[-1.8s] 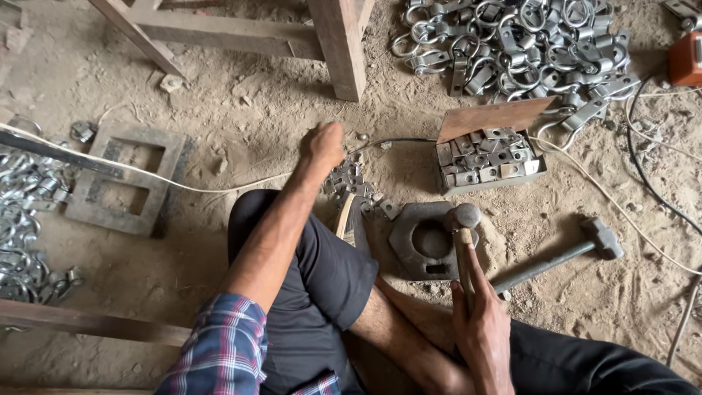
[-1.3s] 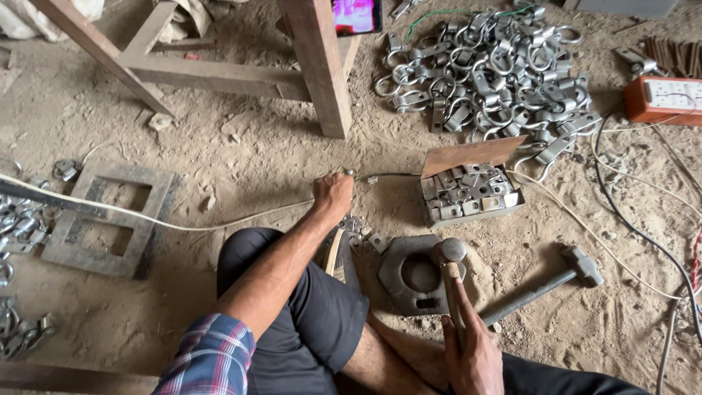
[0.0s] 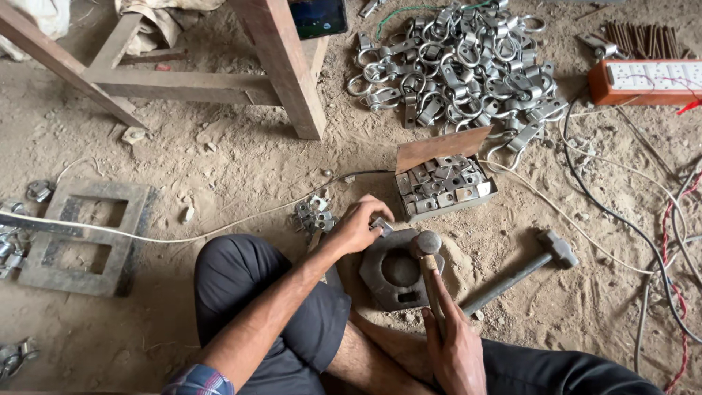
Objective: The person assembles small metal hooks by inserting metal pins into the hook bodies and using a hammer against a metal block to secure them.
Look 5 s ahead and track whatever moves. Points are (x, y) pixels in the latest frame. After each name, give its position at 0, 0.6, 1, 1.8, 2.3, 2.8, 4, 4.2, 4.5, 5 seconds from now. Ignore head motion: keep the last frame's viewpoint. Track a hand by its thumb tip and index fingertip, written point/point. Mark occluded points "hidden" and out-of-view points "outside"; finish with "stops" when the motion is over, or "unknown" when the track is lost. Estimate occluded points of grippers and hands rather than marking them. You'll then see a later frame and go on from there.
small folded metal plate with hole: (381, 226) (392, 232) (393, 236) stops
left hand: (380, 228)/(388, 221) (398, 245)/(399, 223) (394, 252)/(395, 228) (393, 255)/(392, 230) (395, 255)/(387, 230) (395, 253)/(389, 230) (398, 254)/(390, 229) (401, 254)/(389, 230) (400, 254)/(391, 230) (387, 234)/(380, 222)

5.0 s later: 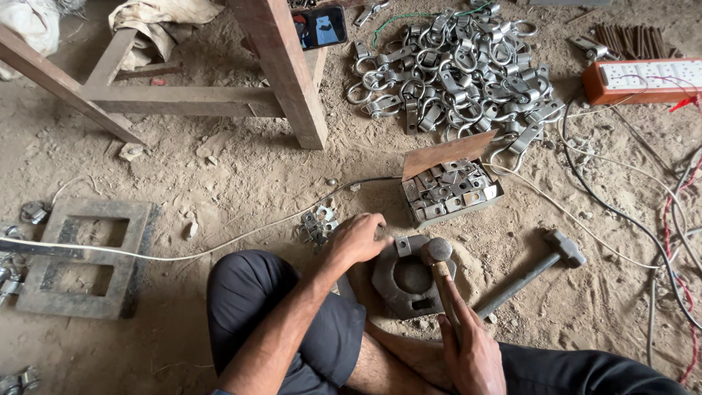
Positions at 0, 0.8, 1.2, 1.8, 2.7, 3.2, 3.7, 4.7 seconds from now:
ball-peen hammer with wooden handle: (442, 281) (422, 262) (428, 259) (420, 260) (445, 255) (413, 263) (424, 274) (429, 266)
left hand: (391, 241)/(382, 229) (371, 217)/(369, 197) (371, 220)/(371, 202) (368, 220)/(371, 199) (368, 216)/(373, 202) (374, 220)/(381, 210) (386, 221)/(387, 204) (381, 211)/(386, 195)
right hand: (442, 318)/(451, 275) (418, 293)/(424, 250) (426, 291)/(430, 250) (422, 300)/(426, 254) (437, 294)/(447, 256) (415, 300)/(417, 251) (423, 308)/(427, 262) (433, 304)/(451, 298)

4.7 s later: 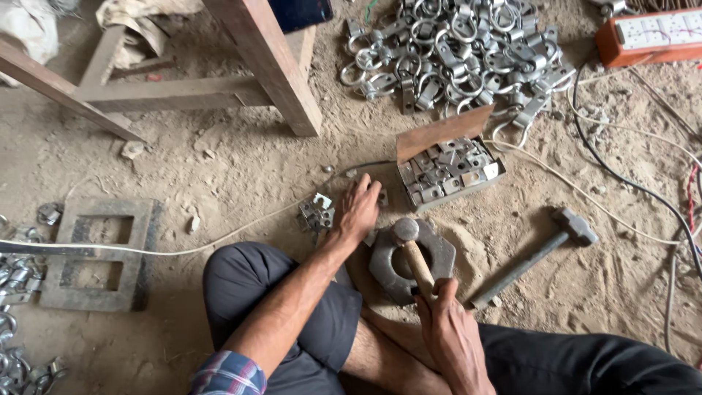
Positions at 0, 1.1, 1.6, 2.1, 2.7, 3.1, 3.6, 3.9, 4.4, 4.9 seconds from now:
ball-peen hammer with wooden handle: (416, 260) (405, 264) (428, 273) (424, 259) (424, 263) (426, 261) (427, 262) stops
left hand: (372, 202)/(376, 186) (375, 213)/(385, 195) (378, 228)/(385, 219) (389, 235)/(397, 220) (394, 223)/(398, 218) (401, 255)/(400, 214) (396, 253)/(396, 210) (397, 254)/(394, 213) (399, 257)/(392, 215) (377, 223)/(375, 212)
right hand: (419, 299)/(438, 292) (426, 303)/(425, 286) (427, 317)/(432, 275) (424, 309)/(430, 259) (420, 300)/(429, 255) (422, 301)/(435, 255) (421, 299)/(435, 255) (422, 301)/(434, 256) (421, 302)/(434, 254) (429, 300)/(437, 256)

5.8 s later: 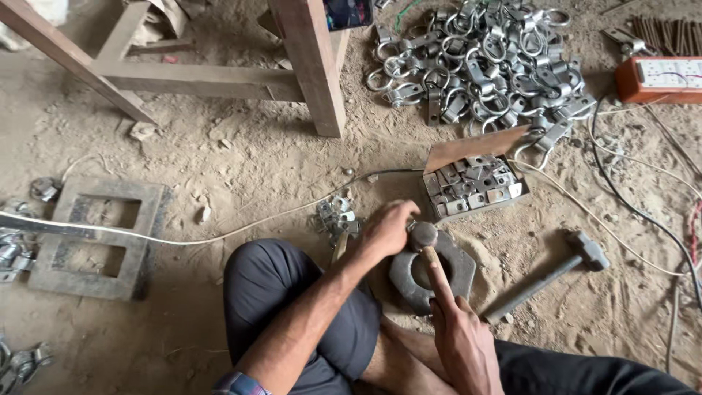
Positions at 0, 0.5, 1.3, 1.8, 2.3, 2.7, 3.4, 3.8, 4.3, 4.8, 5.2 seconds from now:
ball-peen hammer with wooden handle: (433, 268) (447, 267) (450, 262) (454, 263) (453, 270) (456, 279) (471, 265) (442, 253) (459, 267) (465, 267) (466, 262)
small folded metal plate with hole: (417, 233) (413, 229) (411, 231) (412, 232) (414, 233) (417, 240) (418, 240) (418, 233) (417, 225) (449, 170) hidden
left hand: (402, 224)/(415, 212) (411, 232)/(416, 223) (410, 233)/(417, 227) (413, 236)/(418, 228) (415, 235)/(418, 226) (422, 241)/(420, 227) (391, 208)/(400, 202) (394, 198)/(401, 192) (417, 226)/(414, 218) (454, 173)/(454, 167) (460, 149)/(468, 141)
right hand: (434, 307)/(441, 262) (445, 305)/(452, 263) (447, 302)/(457, 254) (451, 302)/(462, 254) (450, 313)/(460, 265) (452, 319)/(461, 274) (467, 306)/(472, 264) (440, 292)/(449, 247) (455, 304)/(464, 262) (460, 307)/(473, 262) (461, 304)/(476, 258)

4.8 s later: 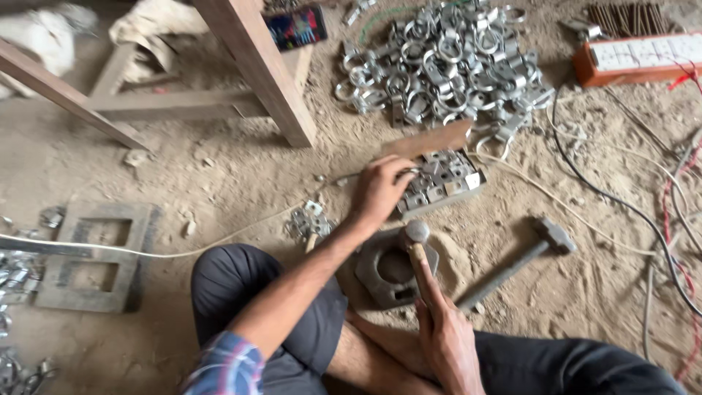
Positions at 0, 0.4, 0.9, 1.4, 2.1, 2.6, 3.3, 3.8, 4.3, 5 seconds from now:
left hand: (414, 175)/(413, 169) (422, 152)/(427, 144) (406, 167)/(408, 160) (428, 172)/(440, 156) (457, 191)/(476, 165) (366, 187)/(381, 180) (388, 186)/(389, 179) (390, 184)/(387, 177) (403, 198)/(405, 191) (378, 190)/(392, 193)

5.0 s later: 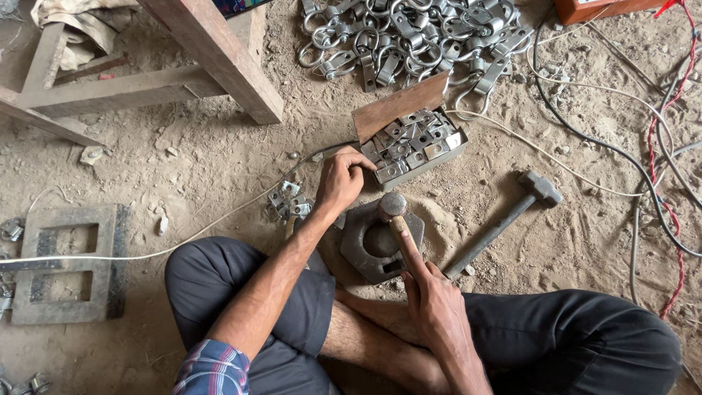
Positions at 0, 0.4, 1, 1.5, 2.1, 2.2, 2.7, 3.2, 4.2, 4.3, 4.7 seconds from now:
left hand: (355, 166)/(369, 167) (365, 155)/(363, 156) (374, 148)/(373, 137) (450, 133)/(448, 126) (442, 109)/(449, 98) (425, 92)/(422, 69) (392, 98)/(385, 101) (335, 135)/(337, 131) (300, 138)/(302, 131) (295, 128)/(300, 121) (298, 136)/(299, 131)

